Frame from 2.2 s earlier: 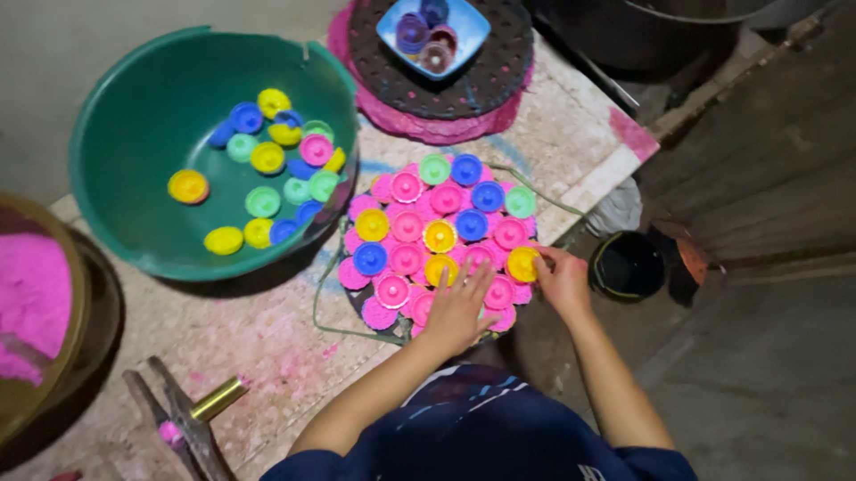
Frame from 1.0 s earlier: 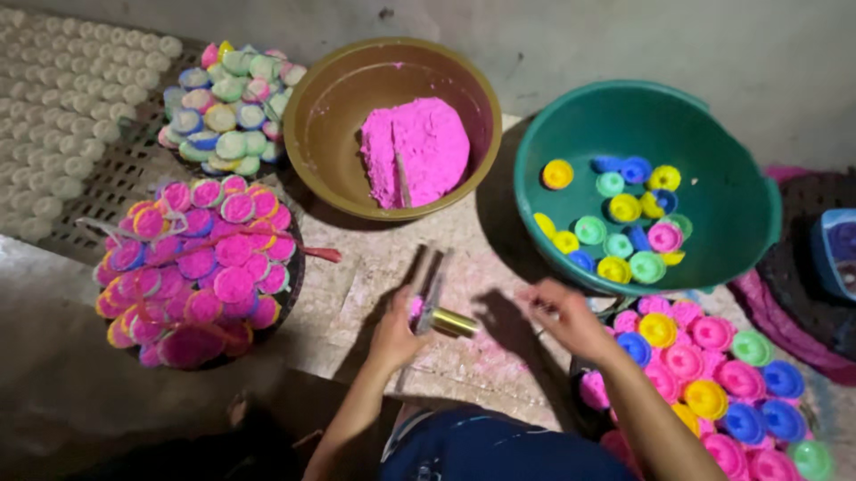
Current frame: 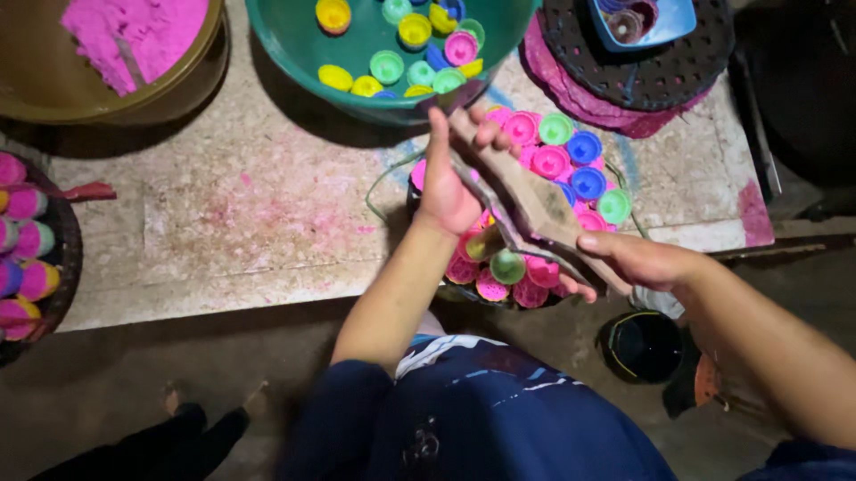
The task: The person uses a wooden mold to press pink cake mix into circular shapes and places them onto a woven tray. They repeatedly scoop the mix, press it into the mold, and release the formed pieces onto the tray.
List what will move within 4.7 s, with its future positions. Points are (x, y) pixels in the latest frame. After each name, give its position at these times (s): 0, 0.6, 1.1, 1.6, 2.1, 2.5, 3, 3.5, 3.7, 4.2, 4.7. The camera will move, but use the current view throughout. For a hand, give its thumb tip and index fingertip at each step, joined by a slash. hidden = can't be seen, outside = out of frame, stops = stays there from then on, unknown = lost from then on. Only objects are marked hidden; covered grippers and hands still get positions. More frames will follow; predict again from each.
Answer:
wooden press with brass nozzle: (528, 211) (498, 219) (493, 220) (498, 222) (493, 223) (511, 207) (553, 194) (571, 212) (578, 215) (544, 230) (431, 436)
left hand: (434, 110)/(482, 115) (406, 164)/(421, 177) (415, 171)/(426, 186) (418, 171)/(427, 189) (419, 166)/(424, 185) (444, 179)/(473, 190) (454, 258)/(467, 233) (460, 247)/(463, 239) (461, 249)/(462, 244) (486, 261)/(501, 219) (427, 411)/(441, 390)
right hand: (585, 233)/(562, 270) (534, 219)/(554, 256) (528, 228)/(544, 245) (529, 226)/(536, 242) (528, 226)/(532, 241) (545, 213)/(554, 232) (587, 220)/(570, 238) (601, 253)/(569, 269) (608, 257)/(575, 270) (571, 280)/(574, 264) (511, 465)/(509, 386)

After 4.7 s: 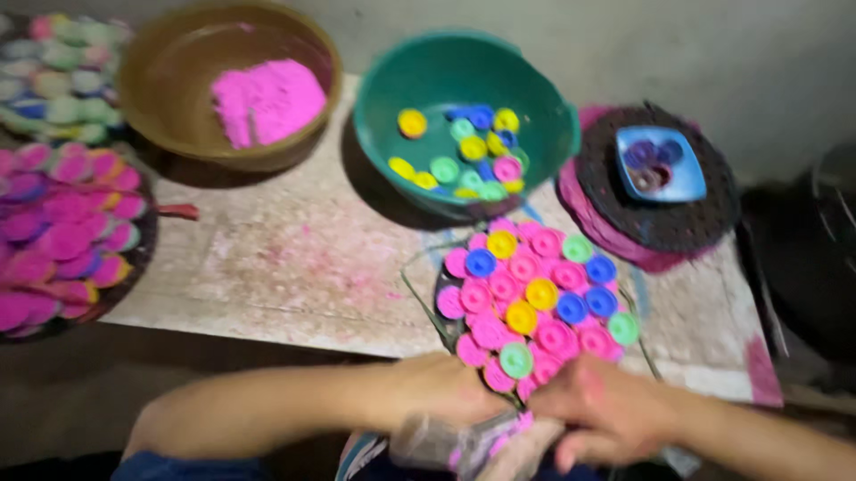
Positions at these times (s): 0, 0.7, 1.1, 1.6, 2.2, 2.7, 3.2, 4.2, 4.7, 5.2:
wooden press with brass nozzle: (488, 445) (203, 232) (119, 133) (138, 221) (140, 211) (124, 206) (152, 199) (166, 181) (142, 153) (164, 141)
brown plastic basin of pink mix: (230, 86) (230, 86) (213, 78) (248, 169) (255, 184) stops
thin scooping spatula: (253, 126) (253, 126) (253, 126) (253, 126) hidden hidden (330, 234) (289, 211) (307, 180) (331, 183)
left hand: (479, 444)/(492, 430) (182, 266)/(213, 270) (141, 139)/(158, 144) (154, 240)/(161, 237) (171, 207)/(144, 191) (152, 194)/(104, 172) (180, 199)/(140, 148) (194, 187)/(183, 136) (183, 146)/(159, 118) (196, 149)/(159, 86)
right hand: (557, 469)/(554, 422) (254, 155)/(222, 131) (250, 129)/(238, 122) (260, 259)/(247, 245) (319, 177)/(301, 154) (267, 238)/(279, 232) (226, 202)/(225, 202) (245, 198)/(229, 169) (256, 181)/(256, 159) (288, 204)/(290, 180)

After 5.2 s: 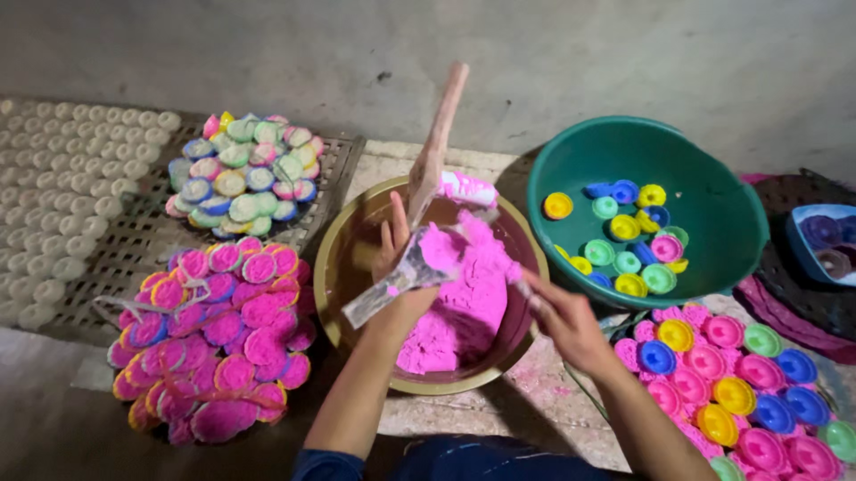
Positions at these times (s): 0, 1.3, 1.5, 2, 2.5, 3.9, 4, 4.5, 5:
wooden press with brass nozzle: (425, 254) (612, 371) (687, 394) outside (796, 396) (830, 410) (837, 415) (812, 401) (798, 402)
thin scooping spatula: (506, 265) (424, 309) stops
left hand: (443, 257)/(436, 207) (594, 412)/(610, 380) (657, 441)/(680, 410) (842, 412)/(851, 351) (699, 306)/(720, 316) (758, 317)/(788, 325) (743, 297)/(803, 312) (734, 308)/(750, 321) (730, 307)/(743, 320)
right hand: (527, 308)/(517, 280) (763, 394)/(801, 300) (785, 457)/(832, 399) outside outside outside outside outside (845, 437)/outside

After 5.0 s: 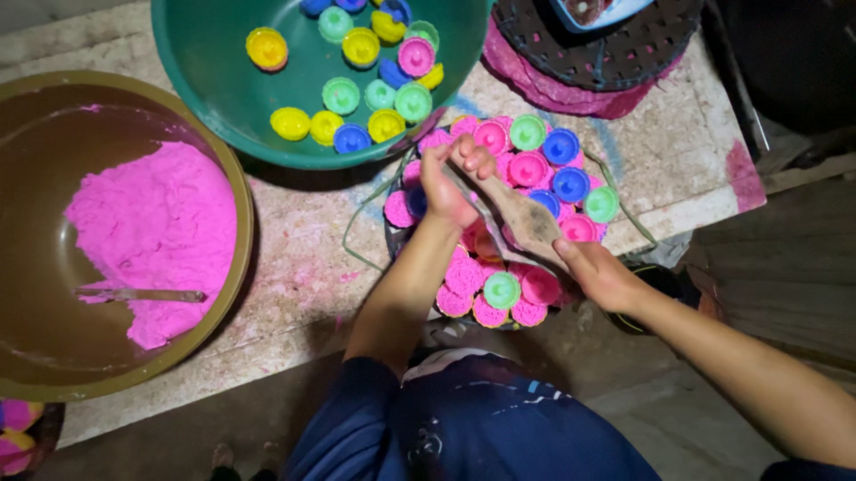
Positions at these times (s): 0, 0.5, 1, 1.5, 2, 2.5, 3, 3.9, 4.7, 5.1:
wooden press with brass nozzle: (522, 224) (522, 221) (530, 219) (538, 211) (554, 227) (554, 233) (546, 231) (588, 210) (628, 235) (634, 240)
left hand: (445, 145)/(460, 156) (450, 138)/(463, 148) (452, 137)/(467, 148) (484, 206)/(495, 205) (500, 183)/(508, 166) (492, 155)/(494, 177) (487, 153)/(486, 176) (534, 228)/(548, 219) (502, 252)/(522, 226) (578, 255)/(600, 209)
right hand: (561, 240)/(572, 272) (563, 235)/(566, 267) (570, 230)/(582, 265) (582, 233)/(584, 257) (600, 245)/(584, 277) (590, 248)/(592, 265) (578, 252)/(583, 260) (621, 241)/(613, 263) (654, 282)/(611, 284) (655, 304)/(640, 275)

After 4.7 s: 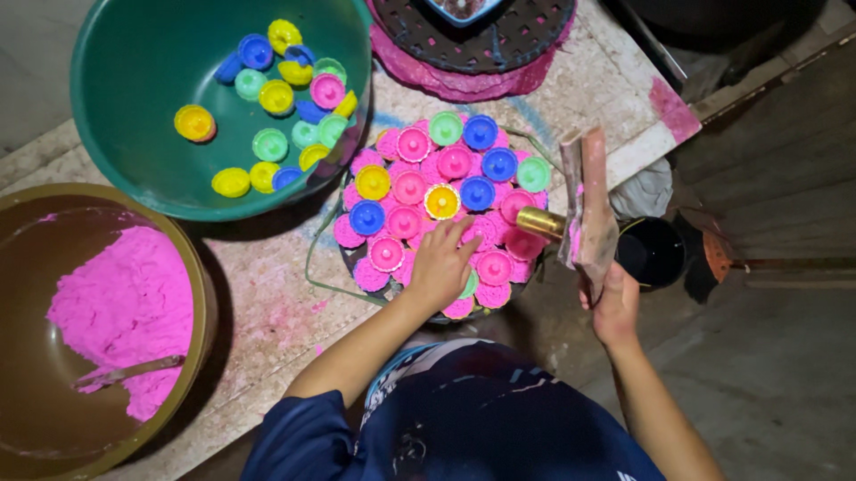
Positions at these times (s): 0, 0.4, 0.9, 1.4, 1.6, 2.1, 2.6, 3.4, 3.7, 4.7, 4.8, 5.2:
wooden press with brass nozzle: (586, 224) (554, 236) (486, 453) (244, 430) (227, 401) (105, 428) outside outside outside outside outside outside
thin scooping spatula: (131, 370) (131, 370) (131, 370) (131, 370) (131, 370) (131, 370) (121, 377) (194, 311) (173, 377) (151, 359) (149, 357) (142, 352)
left hand: (465, 267)/(478, 238) (499, 264)/(505, 215) (467, 462)/(488, 430) outside/(267, 435) (225, 434)/(243, 412) (147, 440)/(144, 430) outside outside outside outside outside outside
right hand: (619, 269)/(584, 277) (591, 298)/(584, 267) outside/(552, 391) (408, 369)/(396, 369) (182, 369)/(133, 391) outside (106, 410)/(92, 401) (123, 408)/(131, 401) (87, 459)/(90, 440) outside outside outside

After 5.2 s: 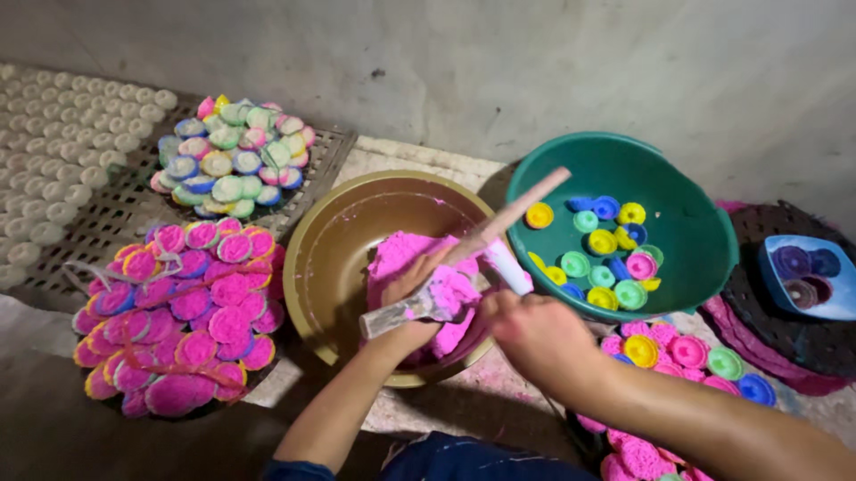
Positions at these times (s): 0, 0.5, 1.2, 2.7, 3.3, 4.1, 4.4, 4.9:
wooden press with brass nozzle: (441, 290) (419, 255) (444, 262) (750, 405) outside (839, 458) (840, 445) (850, 462)
thin scooping spatula: (489, 313) (466, 304) (489, 274) (458, 263) stops
left hand: (450, 286)/(447, 243) (433, 254)/(402, 213) (441, 258)/(417, 197) (709, 448)/(730, 433) (828, 335)/outside (766, 352)/(784, 359) (774, 341)/(792, 348) (771, 381)/(788, 403)
right hand: (509, 326)/(497, 310) (495, 336)/(485, 298) (508, 303)/(497, 272) (818, 439)/outside outside outside outside outside

